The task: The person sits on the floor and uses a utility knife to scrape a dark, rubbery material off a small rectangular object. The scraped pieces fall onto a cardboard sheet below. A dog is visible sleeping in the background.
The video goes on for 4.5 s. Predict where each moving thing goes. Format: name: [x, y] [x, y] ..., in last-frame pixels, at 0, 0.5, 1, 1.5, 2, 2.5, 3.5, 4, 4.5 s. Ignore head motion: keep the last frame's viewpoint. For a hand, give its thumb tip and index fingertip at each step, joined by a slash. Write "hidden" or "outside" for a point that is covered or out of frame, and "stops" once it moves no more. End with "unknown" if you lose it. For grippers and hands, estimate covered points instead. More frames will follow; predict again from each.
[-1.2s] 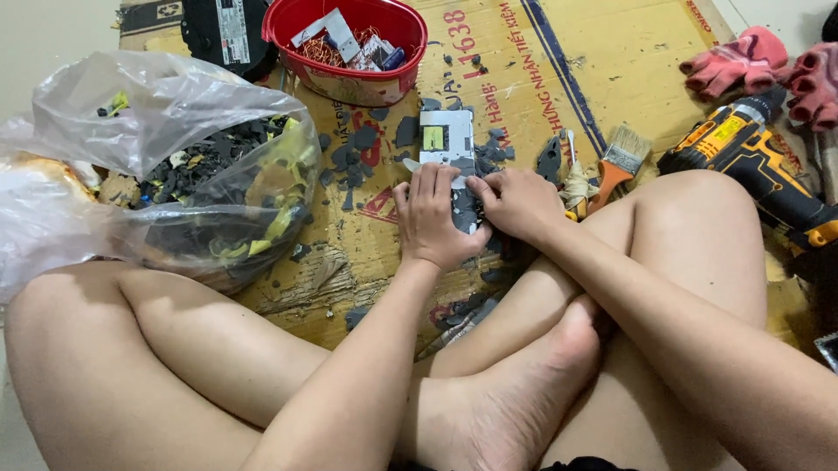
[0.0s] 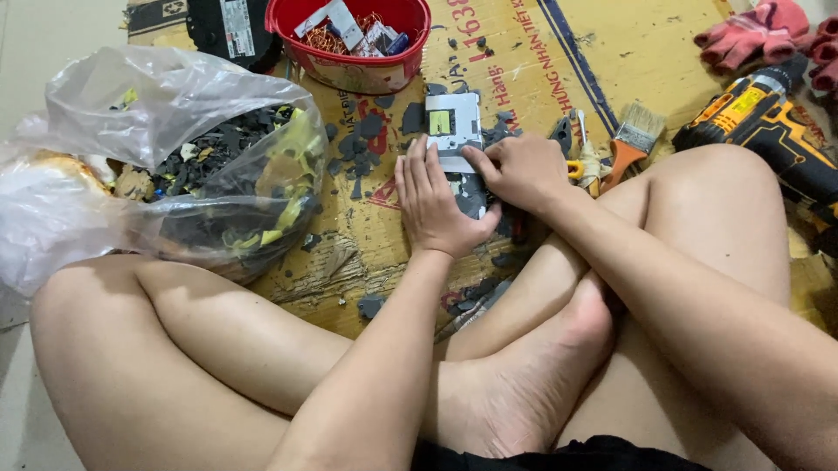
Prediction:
utility knife: [477, 165] [475, 163] [472, 168] [470, 168] [480, 165] [479, 160] [469, 175] [468, 183] [482, 176]
left hand: [493, 207]/[442, 144] [485, 207]/[445, 155] [489, 211]/[451, 161] [488, 214]/[453, 165] [489, 209]/[440, 140] [489, 205]/[443, 135] [485, 217]/[454, 169] [485, 223]/[454, 181] [488, 214]/[445, 147]
right hand: [471, 151]/[498, 183] [467, 152]/[495, 181] [469, 154]/[504, 183] [466, 155]/[500, 184] [468, 162]/[503, 186] [472, 145]/[504, 174] [466, 167]/[499, 188] [466, 173]/[501, 198] [466, 177]/[504, 197]

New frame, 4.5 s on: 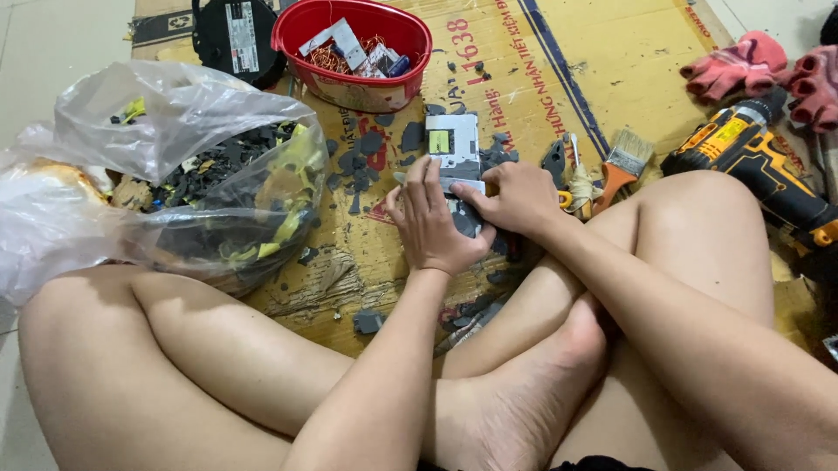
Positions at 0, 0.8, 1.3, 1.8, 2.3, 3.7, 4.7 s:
utility knife: [477, 188] [463, 184] [468, 188] [464, 191] [463, 195] [468, 195] [465, 214]
left hand: [482, 226]/[441, 159] [444, 262]/[408, 155] [457, 270]/[418, 173] [454, 264]/[417, 182] [450, 261]/[416, 186] [456, 265]/[425, 178] [451, 269]/[418, 209]
right hand: [461, 189]/[497, 209] [464, 173]/[498, 194] [463, 178]/[499, 201] [460, 183]/[502, 205] [463, 189]/[500, 207] [465, 184]/[499, 211] [461, 202]/[498, 229]

